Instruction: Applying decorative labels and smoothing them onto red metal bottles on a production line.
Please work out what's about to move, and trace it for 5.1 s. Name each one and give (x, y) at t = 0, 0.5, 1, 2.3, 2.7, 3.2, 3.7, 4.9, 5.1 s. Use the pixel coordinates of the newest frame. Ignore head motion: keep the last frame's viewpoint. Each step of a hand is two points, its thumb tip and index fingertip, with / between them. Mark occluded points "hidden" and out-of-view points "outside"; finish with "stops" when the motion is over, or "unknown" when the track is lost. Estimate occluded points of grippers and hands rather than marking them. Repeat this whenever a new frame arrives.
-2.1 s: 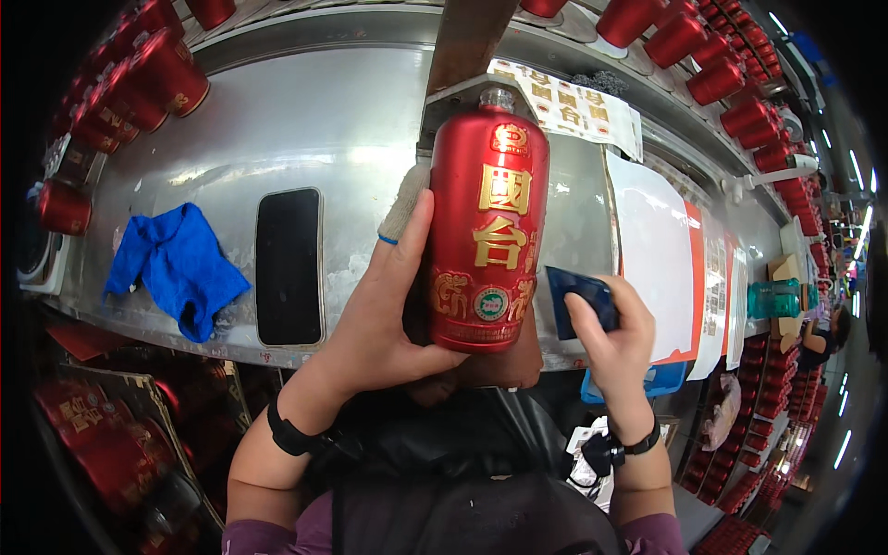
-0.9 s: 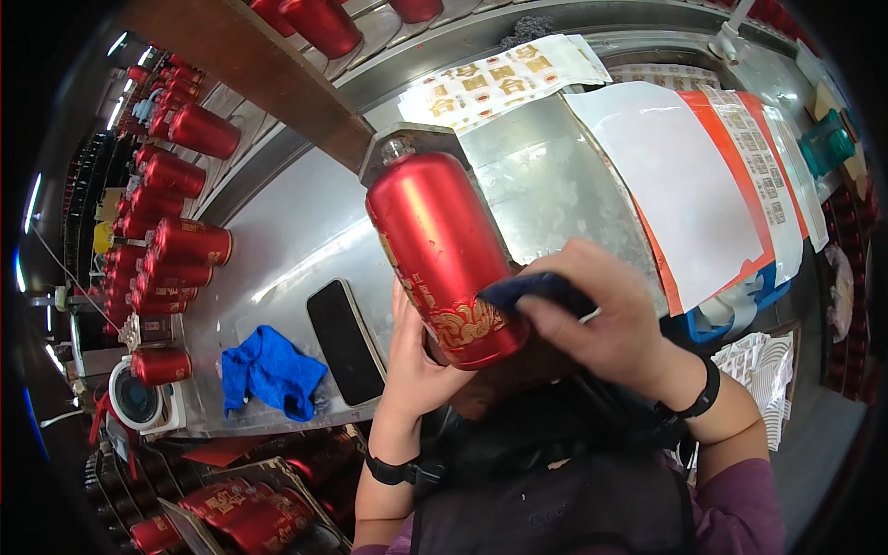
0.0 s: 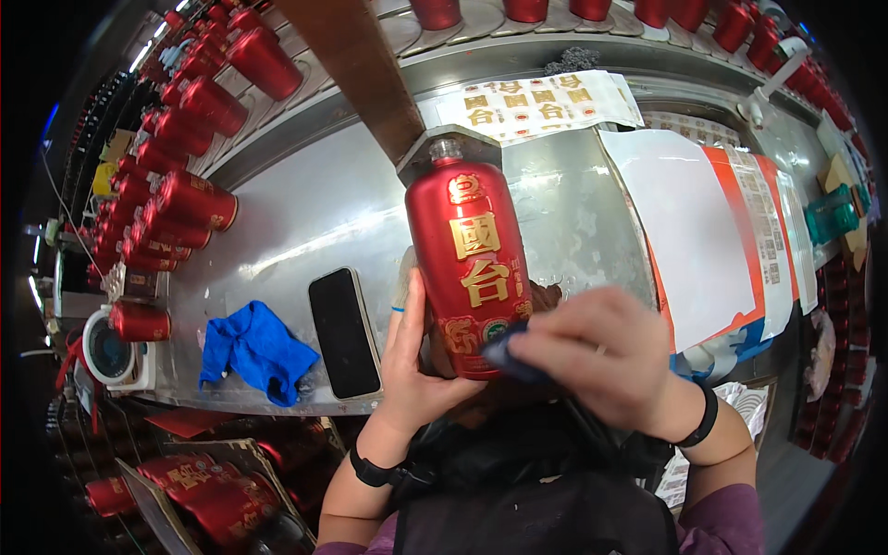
red bottle with gold lettering: (470, 261) (441, 279) (407, 301) (472, 259) (476, 262) (493, 262) (562, 262) (458, 290) (427, 302)
dark blue scraper card: (513, 355) (480, 352) (437, 381) (766, 292) (754, 286) (782, 299) hidden (782, 313) (516, 410)
left hand: (494, 364)/(412, 270) (462, 375)/(387, 284) (429, 385)/(364, 307) (484, 357)/(419, 273) (489, 355)/(424, 276) (499, 363)/(436, 276) (559, 360)/(510, 275) (466, 385)/(403, 302) (445, 389)/(379, 309)
right hand: (546, 372)/(519, 352) (506, 383)/(471, 360) (465, 400)/(425, 381) (770, 246)/(755, 255) (735, 290)/(755, 280) (768, 261)/(772, 268) unknown

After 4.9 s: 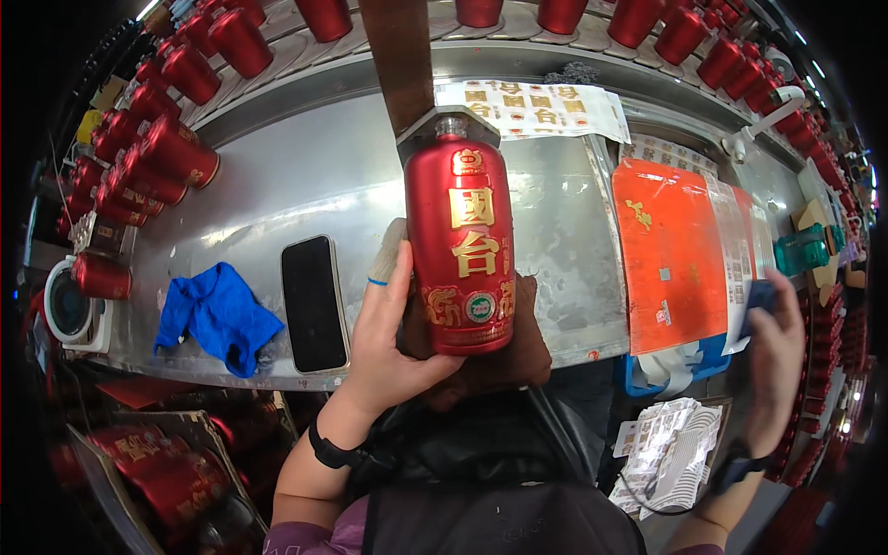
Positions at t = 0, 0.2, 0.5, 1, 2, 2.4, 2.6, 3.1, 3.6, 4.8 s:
red bottle with gold lettering: (462, 241) (458, 242) (465, 245) (468, 250) (468, 228) (471, 222) (469, 222) (469, 223) (471, 224) (466, 236)
dark blue scraper card: (759, 304) (519, 365) (428, 370) (423, 337) (806, 334) (791, 328) (788, 329) (783, 334) (784, 343) hidden
left hand: (456, 346)/(404, 245) (433, 348)/(378, 249) (413, 350)/(363, 256) (415, 344)/(363, 252) (559, 301)/(522, 208) (572, 298)/(546, 210) (572, 296)/(543, 207) (573, 301)/(537, 210) (569, 303)/(540, 212) (606, 328)/(551, 215)
right hand: (755, 312)/(758, 274) (543, 377)/(526, 355) (452, 404)/(424, 379) (456, 348)/(420, 322) (813, 309)/(805, 306) (799, 302)/(794, 313) (794, 303)/(792, 313) (792, 312)/(788, 319) (791, 319)/(787, 324) (804, 318)/(802, 325)

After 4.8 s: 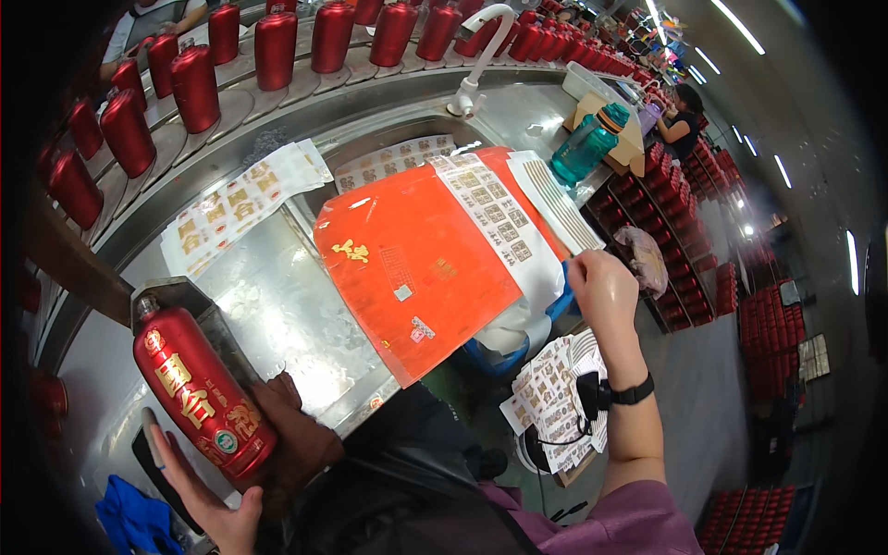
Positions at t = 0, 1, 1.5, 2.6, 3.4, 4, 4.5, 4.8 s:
dark blue scraper card: hidden (282, 502) outside (257, 547) (256, 548) (256, 554) outside outside
thin gold label strip: (566, 258) (249, 516) (215, 551) (218, 531) (220, 530) (219, 536) (219, 545) (218, 545)
left hand: (251, 479)/(159, 428) (247, 536)/(230, 529) outside/(199, 553) (212, 540)/(207, 540) (213, 536)/(209, 538) (211, 543)/(208, 541) outside/(206, 550) (208, 551)/(204, 548)
right hand: (577, 262)/(581, 269) (259, 544)/(222, 490) (233, 550)/(230, 546) (228, 528)/(231, 526) (228, 529)/(231, 527) (229, 535)/(235, 532) (230, 541)/(235, 539) (230, 541)/(235, 539)

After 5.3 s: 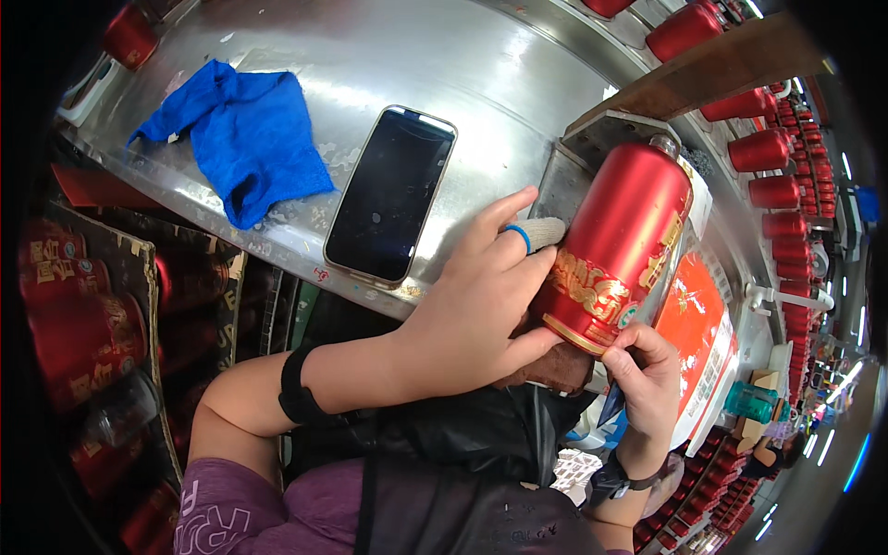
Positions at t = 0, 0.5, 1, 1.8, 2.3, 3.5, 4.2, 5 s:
red bottle with gold lettering: (615, 243) (615, 235) (639, 235) (677, 225) (679, 229) (674, 225) (675, 224) (682, 219)
dark blue scraper card: (613, 409) (607, 395) (635, 387) (691, 382) (717, 393) (705, 379) (716, 377) (711, 370)
thin gold label strip: (574, 337) (603, 336) (595, 330) (675, 330) (700, 338) (680, 331) (701, 327) (696, 326)
left hand: (551, 338)/(559, 249) (541, 375)/(570, 362) (541, 368)/(567, 324) (646, 374)/(683, 360) (665, 329)/(732, 278) (650, 336)/(695, 300) (674, 314)/(732, 266) (673, 355)/(693, 343)
right hand: (600, 350)/(610, 356) (598, 343)/(604, 341) (622, 337)/(626, 336) (679, 339)/(680, 335) (710, 353)/(710, 351) (698, 339)/(700, 337) (709, 338)/(708, 335) (704, 328)/(703, 325)

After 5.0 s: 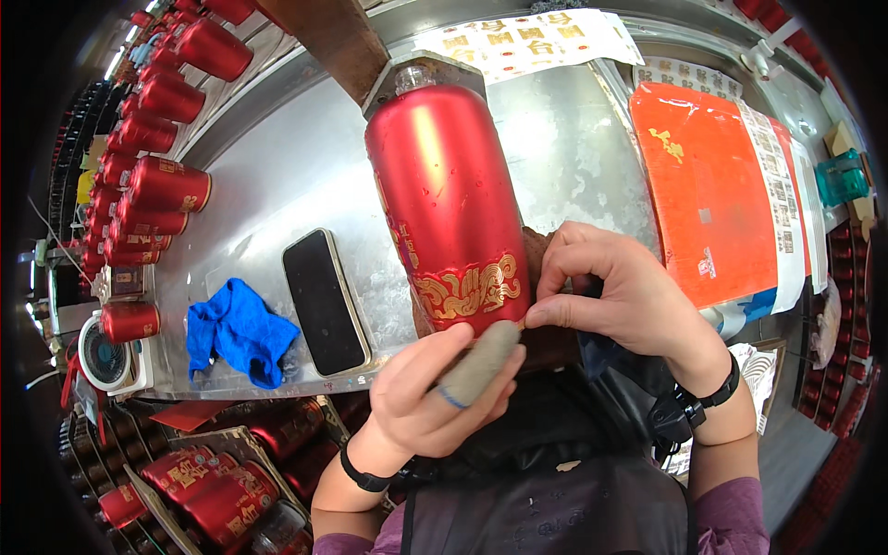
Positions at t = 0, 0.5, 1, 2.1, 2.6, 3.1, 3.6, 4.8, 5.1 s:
red bottle with gold lettering: (447, 205) (447, 215) (443, 217) (447, 218) (452, 213) (508, 155) (469, 200) (467, 209) (472, 213)
dark blue scraper card: (599, 355) (623, 368) (598, 374) (611, 375) (601, 369) hidden hidden (621, 374) (628, 376)
thin gold label strip: (519, 326) (502, 338) (475, 348) (495, 343) (495, 342) (613, 324) (541, 358) (545, 340) (553, 343)
left hand: (499, 381)/(512, 358) (468, 333)/(425, 250) (458, 342)/(384, 262) (472, 335)/(410, 265) (471, 366)/(448, 327) (604, 378)/(597, 308) (477, 367)/(422, 289) (540, 336)/(424, 228) (548, 340)/(429, 227)
right hand: (535, 319)/(550, 304) (558, 333)/(572, 316) (531, 334)/(542, 319) (553, 336)/(561, 326) (535, 327)/(543, 315) (653, 323)/(651, 304) (608, 337)/(616, 314) (575, 317)/(559, 253) (586, 318)/(569, 262)

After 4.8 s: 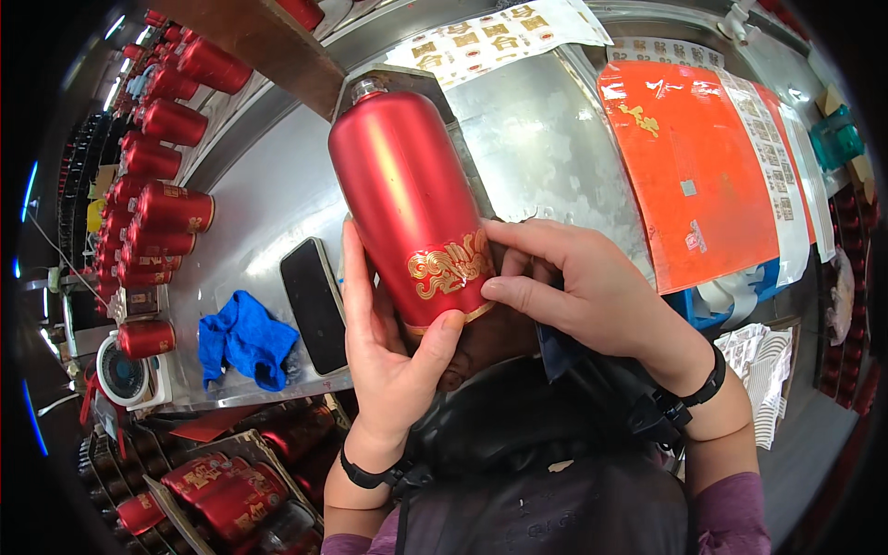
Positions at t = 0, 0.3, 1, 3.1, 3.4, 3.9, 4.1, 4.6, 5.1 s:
red bottle with gold lettering: (409, 205) (415, 208) (419, 203) (394, 187) (316, 178) (284, 179) (287, 208) (239, 263) (238, 257)
dark blue scraper card: (558, 350) (563, 352) (566, 347) (590, 184) (484, 276) (544, 158) (540, 162) (521, 210) hidden
thin gold label strip: (469, 316) (474, 318) (478, 312) (462, 317) (443, 372) (438, 430) (439, 438) (412, 485) (413, 474)
left hand: (459, 312)/(353, 225) (468, 316)/(353, 223) (470, 305)/(358, 220) (433, 378)/(433, 348) (400, 471)/(409, 443) (390, 532)/(389, 523) (392, 545)/(389, 543) outside outside
right hand: (497, 293)/(482, 233) (501, 291)/(492, 240) (506, 285)/(497, 237) (474, 136)/(469, 134) (271, 232)/(423, 132) (212, 157)/(350, 103) (253, 115)/(341, 144) (193, 155)/(319, 122) (195, 190)/(343, 113)

